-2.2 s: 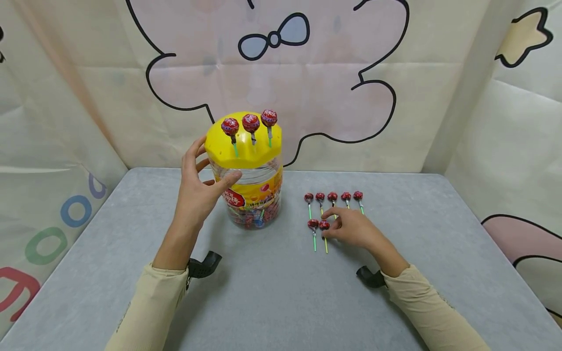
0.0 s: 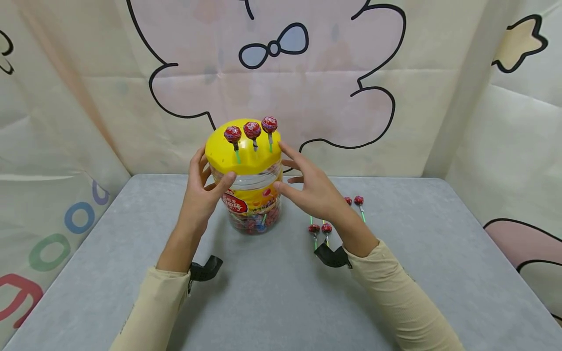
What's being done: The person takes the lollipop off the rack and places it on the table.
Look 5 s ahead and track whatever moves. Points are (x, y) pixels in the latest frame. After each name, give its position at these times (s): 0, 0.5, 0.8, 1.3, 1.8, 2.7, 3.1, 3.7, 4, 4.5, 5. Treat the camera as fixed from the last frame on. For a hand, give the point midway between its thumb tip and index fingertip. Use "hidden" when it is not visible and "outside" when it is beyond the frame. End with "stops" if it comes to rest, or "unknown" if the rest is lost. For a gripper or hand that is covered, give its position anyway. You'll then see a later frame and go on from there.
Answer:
red lollipop with green stick: (270, 131) (270, 131) (270, 131) (270, 131) (264, 117) (270, 108) (278, 121) (307, 169) (317, 193) (322, 201) (326, 205)
right hand: (279, 163) (278, 155) (278, 153) (276, 128) (274, 118) (280, 105) (286, 119) (313, 168) (323, 193) (328, 202) (332, 207)

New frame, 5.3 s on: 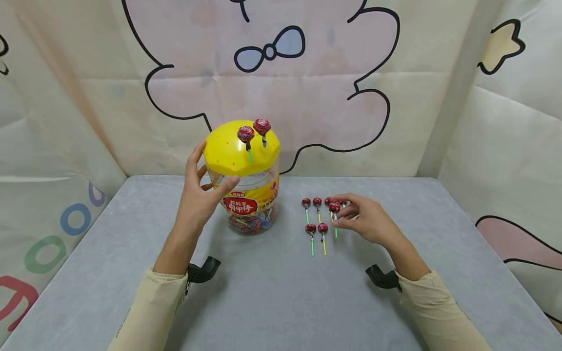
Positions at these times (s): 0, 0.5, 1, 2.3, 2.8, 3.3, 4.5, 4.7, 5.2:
red lollipop with green stick: (335, 213) (336, 221) (335, 229) (336, 231) (335, 231) (334, 231) hidden hidden (335, 233)
right hand: (337, 213) (339, 220) (337, 229) (339, 233) (337, 232) (336, 231) (276, 169) (278, 168) (277, 164)

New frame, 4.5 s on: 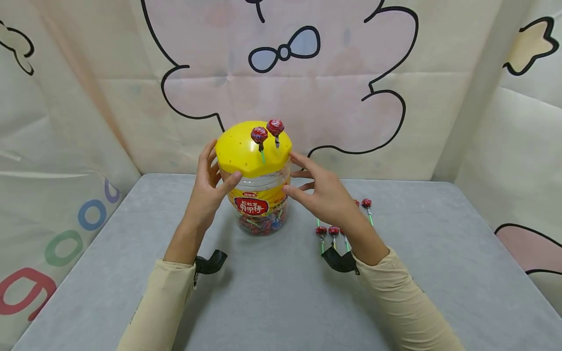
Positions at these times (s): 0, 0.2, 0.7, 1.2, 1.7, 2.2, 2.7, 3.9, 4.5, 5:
red lollipop with yellow stick: (276, 133) (276, 133) (276, 133) (276, 133) (280, 128) (285, 120) (303, 139) (358, 202) (359, 209) (361, 214)
right hand: (288, 170) (290, 170) (289, 165) (285, 131) (282, 129) (285, 120) (304, 136) (359, 204) (360, 209) (362, 217)

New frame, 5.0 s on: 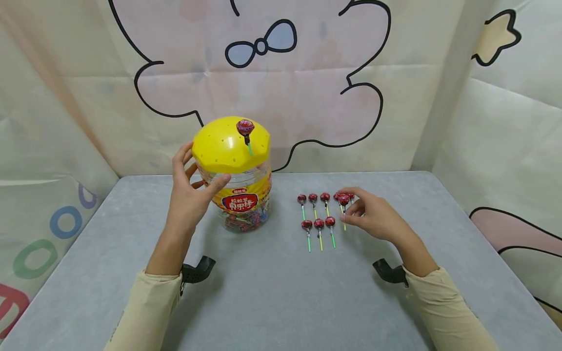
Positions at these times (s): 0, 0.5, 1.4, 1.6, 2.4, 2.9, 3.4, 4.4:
red lollipop with yellow stick: (343, 205) (349, 216) (345, 227) stops
right hand: (345, 207) (350, 216) (347, 228) (346, 228) (347, 224) (342, 207) (281, 178) (268, 162)

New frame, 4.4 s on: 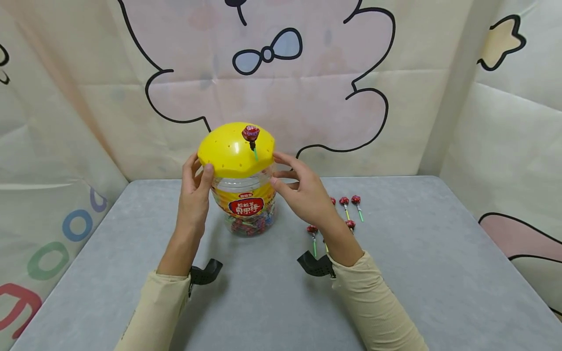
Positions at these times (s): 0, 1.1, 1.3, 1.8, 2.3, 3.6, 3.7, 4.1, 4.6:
red lollipop with green stick: (251, 139) (251, 139) (259, 134) (265, 127) (311, 154) (366, 216) (366, 219) (365, 229) (364, 230)
left hand: (209, 157) (219, 159) (219, 159) (219, 159) (220, 158) (223, 166) stops
right hand: (274, 166) (270, 133) (264, 134) (270, 128) (316, 153) (368, 216) (368, 220) (368, 230) (368, 232)

